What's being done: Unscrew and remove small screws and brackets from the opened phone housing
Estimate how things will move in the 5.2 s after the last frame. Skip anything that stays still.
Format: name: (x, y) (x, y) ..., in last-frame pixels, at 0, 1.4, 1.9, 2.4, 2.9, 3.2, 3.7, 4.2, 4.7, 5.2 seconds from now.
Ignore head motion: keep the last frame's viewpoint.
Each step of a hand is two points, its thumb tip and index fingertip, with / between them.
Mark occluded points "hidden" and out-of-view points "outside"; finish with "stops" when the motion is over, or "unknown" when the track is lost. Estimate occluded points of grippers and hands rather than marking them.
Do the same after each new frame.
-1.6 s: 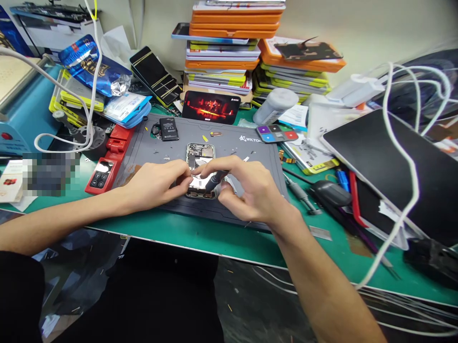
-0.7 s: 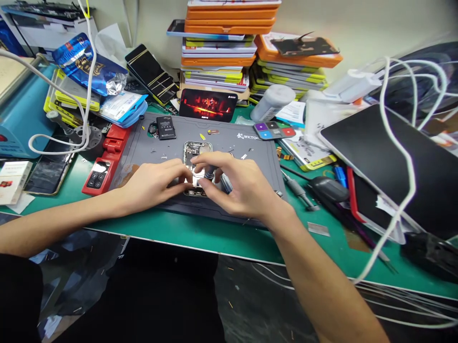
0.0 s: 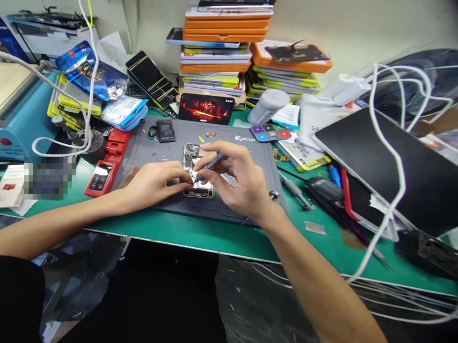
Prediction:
slim gray precision screwdriver: (213, 163) (225, 174) (227, 181) (221, 181) (225, 175) (237, 172) (227, 177) (227, 176) (219, 185) (221, 182)
left hand: (190, 185)/(191, 187) (203, 193)/(201, 190) (201, 197)/(202, 193) (202, 197)/(203, 193) (205, 194)/(205, 190) (205, 193)/(205, 189) (207, 193)/(205, 189) (207, 193)/(201, 190) stops
right hand: (204, 174)/(202, 151) (211, 179)/(217, 162) (216, 185)/(212, 173) (223, 184)/(215, 162) (215, 184)/(223, 161) (230, 175)/(236, 151) (219, 181)/(220, 163) (221, 180)/(219, 164) (225, 188)/(211, 169) (223, 188)/(211, 169)

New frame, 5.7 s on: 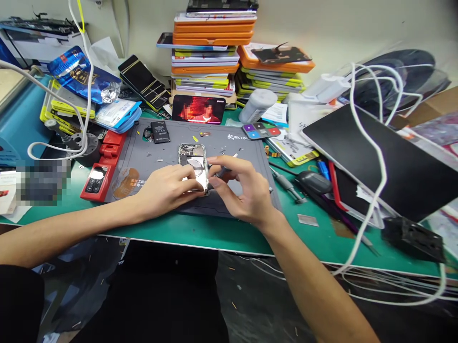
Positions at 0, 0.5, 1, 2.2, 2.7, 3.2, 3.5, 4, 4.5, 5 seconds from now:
slim gray precision screwdriver: (223, 174) (236, 165) (241, 159) (202, 165) (200, 170) (197, 172) (195, 173) (194, 177) (199, 172) (228, 158)
left hand: (203, 194)/(197, 189) (201, 189)/(201, 187) (195, 190)/(192, 186) (131, 158)/(133, 159) (139, 161)/(140, 162) (179, 186)/(172, 188) (178, 186)/(171, 188) (180, 188)/(174, 188) (183, 191)/(180, 188) (185, 189)/(184, 187)
right hand: (212, 180)/(209, 162) (227, 170)/(241, 145) (234, 163)/(245, 138) (199, 176)/(203, 147) (196, 181)/(195, 154) (194, 183)/(192, 158) (195, 183)/(191, 157) (202, 187)/(187, 164) (197, 185)/(193, 156) (219, 171)/(232, 144)

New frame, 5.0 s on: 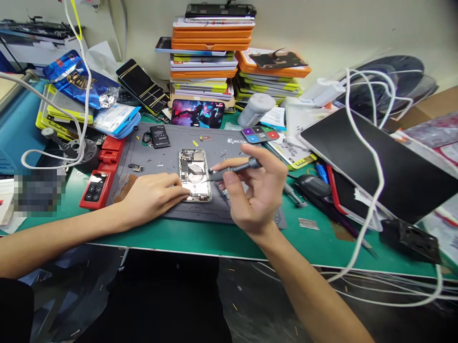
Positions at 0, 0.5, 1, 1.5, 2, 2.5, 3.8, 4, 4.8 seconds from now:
slim gray precision screwdriver: hidden (293, 145) (231, 168) (217, 179) stops
black screwdriver with silver cap: (261, 201) (261, 201) (261, 201) (261, 201) (243, 194) (225, 182) (189, 179) (188, 179) (181, 186)
left hand: (187, 196)/(186, 194) (183, 195)/(184, 193) (183, 193)/(182, 193) (181, 193)/(180, 192) (181, 192)/(180, 192) (179, 187)/(176, 185) stops
right hand: (223, 179)/(237, 154) (277, 142)/(300, 114) (230, 168)/(229, 160) (248, 161)/(254, 166) (244, 184)/(241, 172) (221, 176)/(221, 181) (198, 185)/(196, 166) (199, 184)/(195, 165) (189, 188)/(194, 170)

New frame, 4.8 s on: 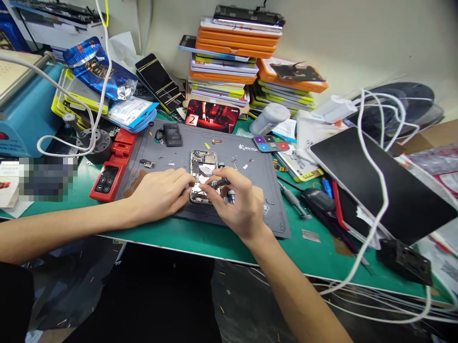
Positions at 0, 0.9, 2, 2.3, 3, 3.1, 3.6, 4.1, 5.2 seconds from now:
black screwdriver with silver cap: (217, 183) (207, 188) (210, 184) (214, 180) (251, 179) (255, 169) (208, 187) (209, 186) (212, 186)
left hand: (191, 188)/(189, 185) (191, 189)/(187, 189) (191, 189)/(189, 188) (191, 187)/(189, 186) (192, 184)/(187, 186) (191, 185)/(187, 186) (172, 142)/(177, 157) (171, 166)/(171, 168) (174, 171)/(173, 172)
right hand: (202, 187)/(214, 170) (210, 194)/(209, 175) (220, 189)/(216, 165) (209, 188)/(216, 163) (257, 174)/(255, 155) (247, 173)/(238, 160) (207, 189)/(200, 187) stops

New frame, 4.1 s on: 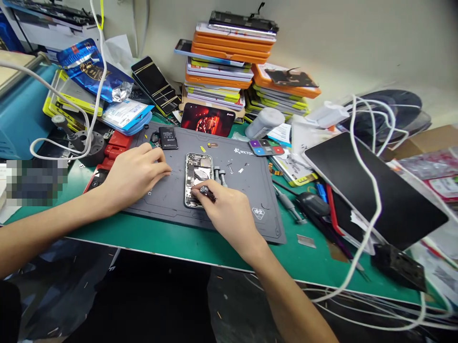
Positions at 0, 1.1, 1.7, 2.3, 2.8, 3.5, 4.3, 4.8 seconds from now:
black screwdriver with silver cap: (205, 191) (207, 190) (206, 189) (221, 180) (237, 172) (227, 174) (211, 182) (208, 180)
left hand: (166, 170)/(166, 172) (169, 175)/(168, 176) (173, 174)/(172, 173) (184, 197)/(199, 195) (184, 190)/(191, 190) (167, 176)/(167, 176) (170, 175)/(168, 174) (177, 183)/(174, 181)
right hand: (198, 193)/(196, 194) (199, 191)/(195, 191) (200, 191)/(194, 191) (213, 183)/(209, 173) (227, 174)/(230, 158) (221, 179)/(229, 153) (203, 190)/(209, 167) (202, 189)/(207, 167)

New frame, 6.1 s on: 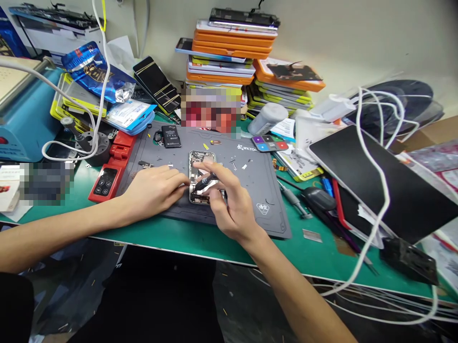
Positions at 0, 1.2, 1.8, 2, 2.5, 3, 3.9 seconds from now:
black screwdriver with silver cap: (208, 182) (209, 178) (218, 181) (232, 177) (221, 178) (220, 188) (220, 189)
left hand: (186, 186)/(183, 185) (186, 190)/(184, 188) (189, 194)/(185, 189) (187, 192)/(183, 191) (184, 188)/(171, 196) stops
right hand: (210, 191)/(204, 164) (206, 189)/(209, 162) (209, 191)/(223, 166) (219, 187)/(241, 162) (213, 187)/(219, 161) (209, 191)/(211, 174) (214, 193)/(205, 174)

